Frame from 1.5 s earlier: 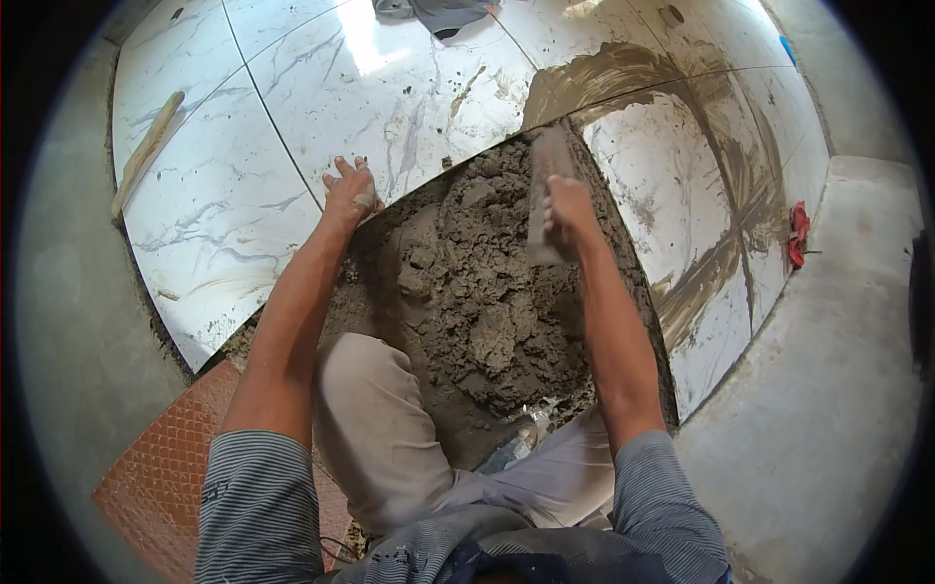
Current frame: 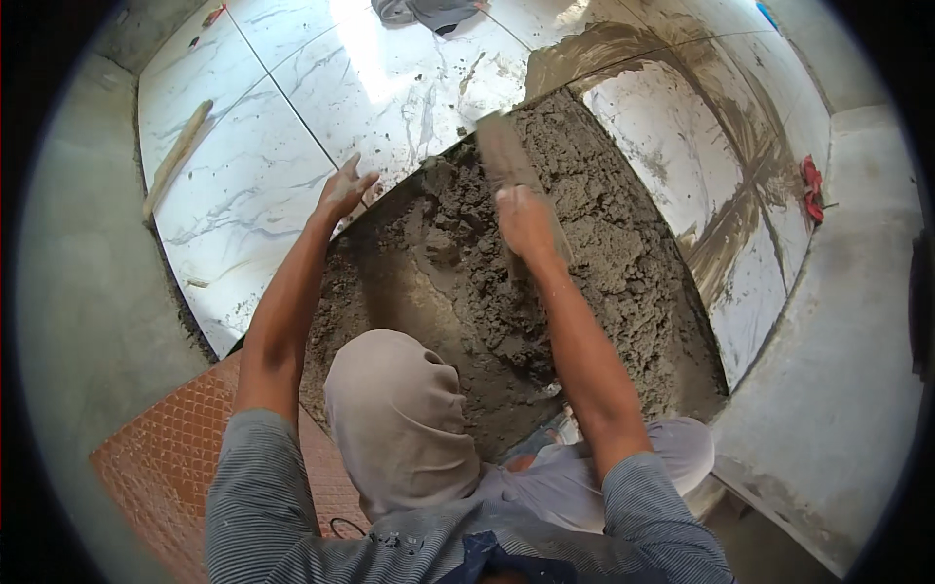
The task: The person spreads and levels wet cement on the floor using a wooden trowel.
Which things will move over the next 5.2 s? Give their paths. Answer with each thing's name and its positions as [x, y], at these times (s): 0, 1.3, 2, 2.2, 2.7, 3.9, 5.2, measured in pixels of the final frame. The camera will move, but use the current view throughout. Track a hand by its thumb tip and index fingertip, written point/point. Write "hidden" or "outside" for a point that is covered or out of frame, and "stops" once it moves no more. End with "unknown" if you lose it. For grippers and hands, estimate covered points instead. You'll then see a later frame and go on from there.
rectangular wooden trowel: [517, 190] [625, 384] [523, 319] [549, 257] [566, 259] [500, 225] [535, 232]
left hand: [378, 170]/[355, 151] [317, 234]/[310, 214] [323, 222]/[315, 215] [323, 224]/[314, 211] [321, 232]/[315, 204] stops
right hand: [511, 194]/[511, 198] [639, 402]/[650, 405] [509, 291]/[522, 297] [508, 274]/[522, 269] [576, 281]/[585, 273] [475, 247]/[490, 243] [497, 229]/[512, 231]

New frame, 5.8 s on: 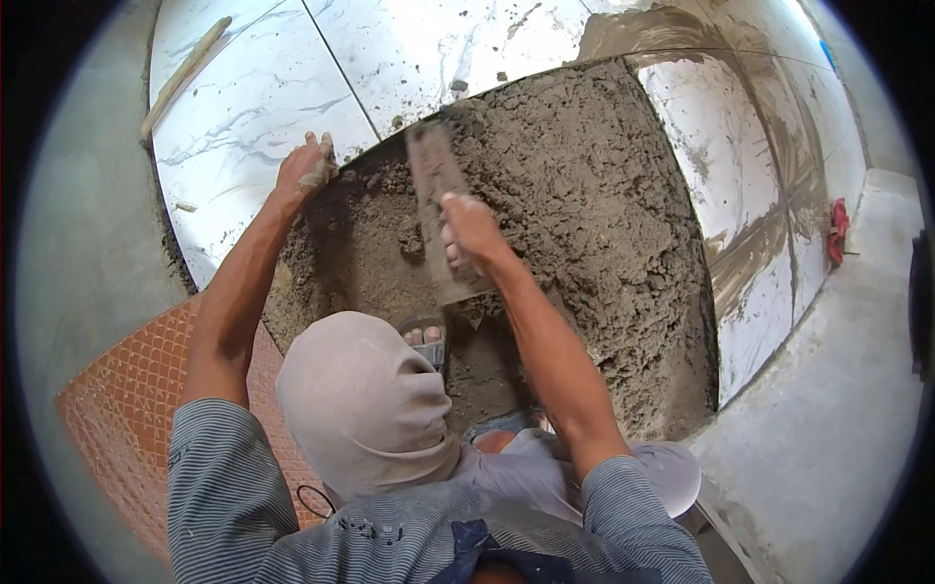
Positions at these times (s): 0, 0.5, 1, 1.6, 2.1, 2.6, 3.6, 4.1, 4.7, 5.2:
rectangular wooden trowel: [444, 213] [501, 207] [688, 336] [614, 363] [579, 329] [508, 272] [678, 324] [539, 312] [685, 288] [650, 186]
left hand: [329, 168]/[325, 135] [328, 168]/[329, 143] [322, 163]/[317, 148] [328, 161]/[322, 149] [339, 169]/[329, 163] [316, 338]/[297, 309] [467, 479]/[489, 427] [420, 513]/[422, 452] [412, 525]/[411, 466] [417, 507]/[412, 448]
right hand: [447, 192]/[445, 214] [497, 190]/[510, 214] [689, 332]/[682, 343] [634, 328]/[620, 342] [591, 304]/[589, 321] [499, 306]/[511, 300] [668, 310]/[670, 310] [524, 322]/[535, 321] [660, 287]/[670, 289] [652, 175]/[655, 184]

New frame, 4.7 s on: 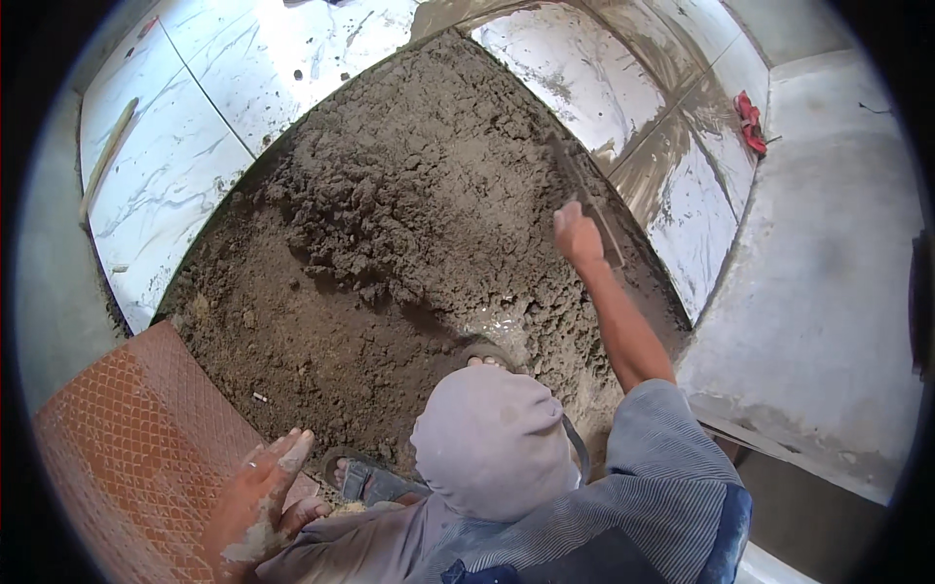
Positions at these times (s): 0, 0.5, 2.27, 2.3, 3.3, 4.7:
rectangular wooden trowel: [584, 201] [500, 115] [566, 159] [557, 143] [572, 169] [553, 191]
left hand: [327, 513]/[300, 434] [327, 489]/[301, 416] [320, 464]/[303, 395] [323, 459]/[308, 389] [319, 477]/[297, 406] [325, 493]/[301, 417]
right hand: [557, 210]/[569, 209] [495, 103]/[506, 113] [579, 154]/[584, 157] [568, 134]/[574, 135] [578, 152]/[585, 159] [558, 192]/[576, 193]

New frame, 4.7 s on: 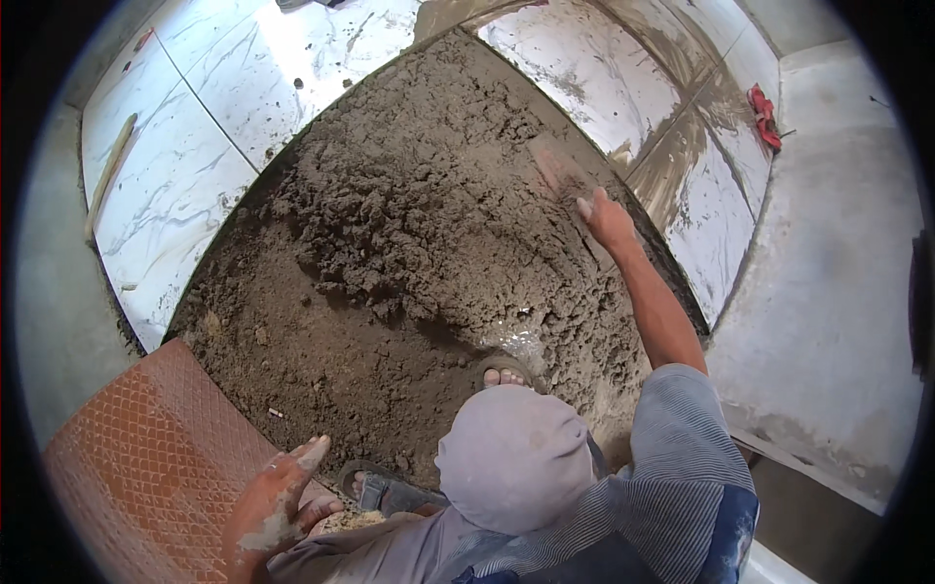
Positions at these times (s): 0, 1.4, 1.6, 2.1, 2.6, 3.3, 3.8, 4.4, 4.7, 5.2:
rectangular wooden trowel: [574, 197] [430, 201] [446, 131] [424, 163] [398, 157] [451, 104] [474, 90] [496, 80] [493, 79] [478, 86]
left hand: [345, 512]/[320, 439] [352, 494]/[334, 424] [344, 493]/[323, 426] [347, 519]/[327, 448] [341, 503]/[324, 432] [323, 503]/[294, 437] [328, 507]/[297, 448] [331, 495]/[297, 441] stops
right hand: [579, 199]/[597, 199] [433, 209]/[452, 196] [452, 129]/[470, 121] [419, 168]/[440, 161] [413, 164]/[430, 153] [451, 95]/[468, 91] [471, 76]/[487, 77] [492, 68]/[508, 68] [492, 63]/[504, 76] [468, 70]/[480, 85]

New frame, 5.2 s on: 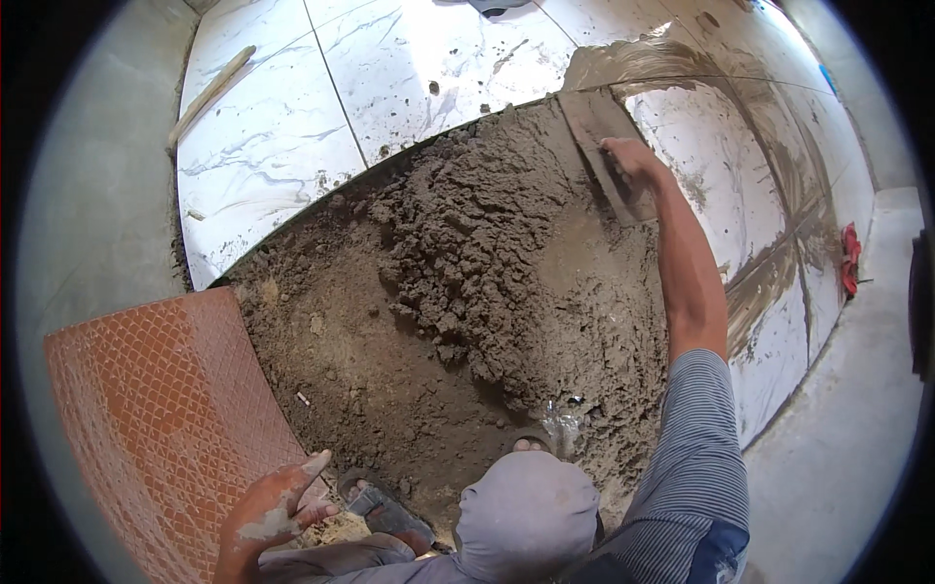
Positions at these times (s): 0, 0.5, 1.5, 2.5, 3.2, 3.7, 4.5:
rectangular wooden trowel: [608, 156] [552, 169] [509, 197] [481, 212] [571, 196] [474, 250] [639, 468]
left hand: [335, 512]/[320, 455] [336, 515]/[323, 454] [335, 535]/[326, 466] [333, 537]/[328, 477] [328, 541]/[322, 477] [342, 543]/[336, 476] [336, 548]/[326, 479]
right hand: [604, 138]/[610, 155] [559, 157]/[571, 170] [495, 179]/[510, 201] [474, 188]/[483, 206] [584, 177]/[581, 187] [464, 228]/[487, 251] [629, 479]/[643, 481]

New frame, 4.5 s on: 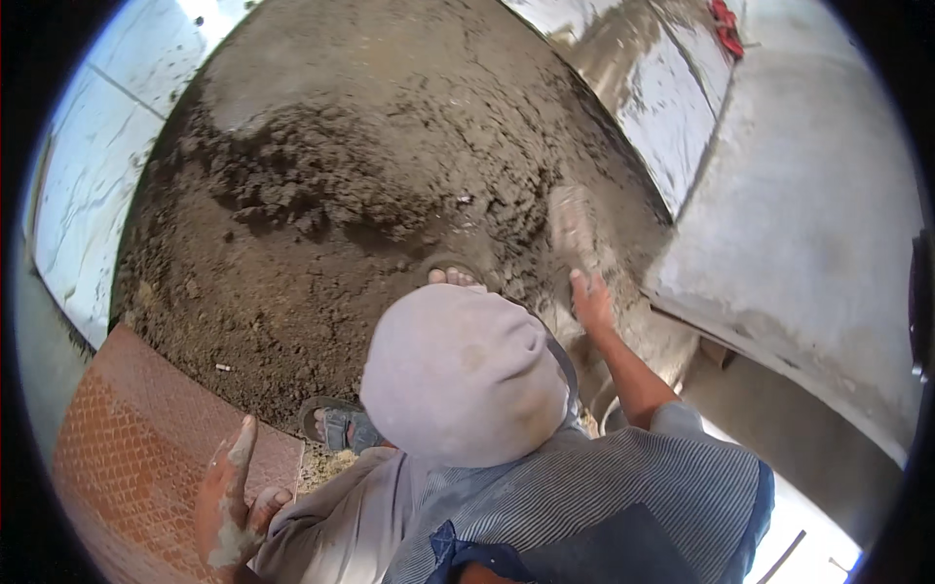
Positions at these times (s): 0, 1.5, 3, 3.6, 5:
rectangular wooden trowel: [579, 255] [568, 252] [555, 206] [605, 226] [554, 260]
left hand: [291, 493]/[244, 421] [306, 483]/[264, 405] [305, 493]/[261, 413] [300, 485]/[255, 407] [309, 474]/[265, 394]
right hand: [574, 270]/[592, 268] [571, 234]/[571, 252] [578, 206]/[594, 208] [592, 249]/[600, 247] [565, 243]/[568, 252]

